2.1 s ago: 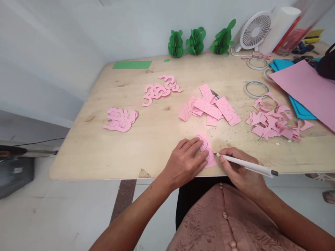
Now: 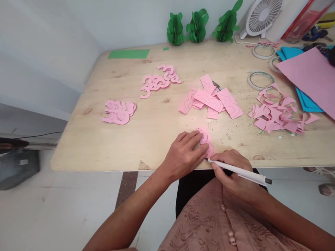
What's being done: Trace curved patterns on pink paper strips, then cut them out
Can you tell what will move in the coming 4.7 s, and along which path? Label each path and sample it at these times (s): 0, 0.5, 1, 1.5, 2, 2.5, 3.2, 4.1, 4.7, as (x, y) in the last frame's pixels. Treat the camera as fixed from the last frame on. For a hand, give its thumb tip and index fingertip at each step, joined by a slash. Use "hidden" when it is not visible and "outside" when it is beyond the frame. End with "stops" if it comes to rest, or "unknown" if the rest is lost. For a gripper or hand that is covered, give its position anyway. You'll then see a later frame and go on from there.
white pen: (239, 171) (239, 171) (244, 168) (238, 171) (240, 172) (242, 172) (246, 171) (250, 167) (251, 165)
right hand: (214, 162)/(212, 163) (214, 162)/(211, 163) (217, 161)/(214, 162) (214, 163)/(211, 163) (215, 162)/(212, 163) (217, 161)/(214, 164) (220, 161)/(216, 162) (223, 157)/(220, 159) (224, 154)/(221, 157)

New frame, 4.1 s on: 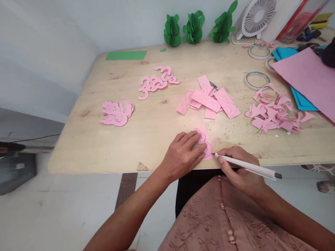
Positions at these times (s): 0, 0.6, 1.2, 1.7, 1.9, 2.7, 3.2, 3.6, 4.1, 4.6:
right hand: (221, 156)/(218, 159) (222, 154)/(219, 156) (221, 152)/(218, 154) (221, 151)/(219, 152) (221, 150)/(218, 151) (221, 150)/(219, 152) (221, 150)/(219, 152) (223, 151)/(220, 153) (222, 155)/(219, 158) (221, 153)/(218, 156)

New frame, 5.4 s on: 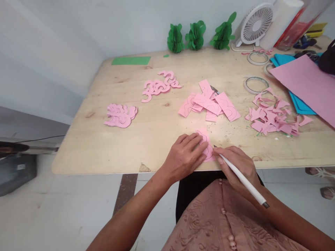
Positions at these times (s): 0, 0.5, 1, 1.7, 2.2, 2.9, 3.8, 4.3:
white pen: (242, 177) (238, 177) (232, 177) (231, 178) (231, 179) (232, 179) (232, 179) (243, 155)
left hand: (204, 154)/(208, 146) (204, 154)/(202, 151) (205, 155)/(202, 152) (204, 154)/(202, 151) (200, 159)/(202, 146) (197, 161)/(200, 147) (193, 162)/(199, 148) (193, 163)/(198, 148)
right hand: (220, 159)/(212, 152) (219, 159)/(211, 151) (216, 158)/(208, 151) (217, 159)/(208, 151) (217, 159)/(207, 150) (216, 158)/(207, 151) (217, 159)/(207, 151) (214, 146)/(209, 142)

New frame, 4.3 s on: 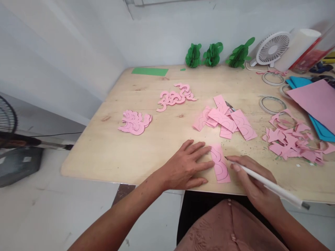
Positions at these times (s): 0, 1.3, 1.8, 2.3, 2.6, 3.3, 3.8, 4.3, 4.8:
white pen: (267, 183) (242, 159) (243, 159) (242, 159) (244, 159) (242, 159) (242, 160) (245, 163) (247, 165)
right hand: (233, 167)/(226, 161) (218, 153)/(217, 154) (219, 153)/(218, 154) (217, 153)/(217, 155) (219, 153)/(217, 154) (218, 153)/(217, 154) (219, 153)/(217, 155) (220, 155)/(220, 157) (223, 157)/(222, 158)

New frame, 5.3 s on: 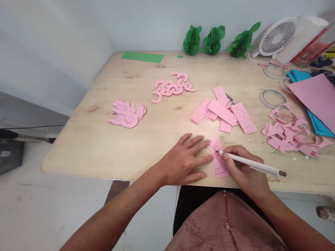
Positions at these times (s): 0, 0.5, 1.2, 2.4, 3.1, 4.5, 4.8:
white pen: (251, 163) (252, 160) (249, 160) (250, 161) (252, 161) (251, 191) (251, 191)
left hand: (206, 175)/(212, 160) (206, 175)/(213, 159) (205, 174)/(213, 158) (205, 174)/(212, 158) (205, 175)/(212, 159) (211, 192)/(218, 174) (209, 192)/(217, 173)
right hand: (224, 155)/(223, 156) (223, 154)/(223, 156) (221, 154)/(219, 156) (223, 154)/(222, 156) (224, 153)/(223, 154) (231, 170)/(224, 163) (231, 171)/(223, 163)

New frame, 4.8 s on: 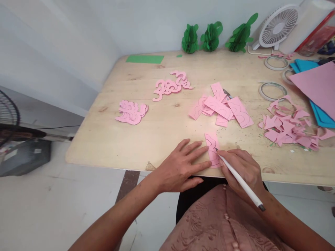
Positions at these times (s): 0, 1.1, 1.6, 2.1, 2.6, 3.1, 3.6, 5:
white pen: (240, 179) (241, 179) (249, 166) (243, 160) (241, 160) (243, 162) (246, 164) (252, 171)
left hand: (203, 181)/(211, 165) (197, 177)/(210, 165) stops
right hand: (223, 161)/(215, 154) (223, 161)/(216, 153) (221, 155)/(218, 152) (216, 153)/(215, 154) (216, 153)/(214, 154) (217, 153)/(215, 154) (220, 154)/(218, 155) (225, 159)/(224, 160)

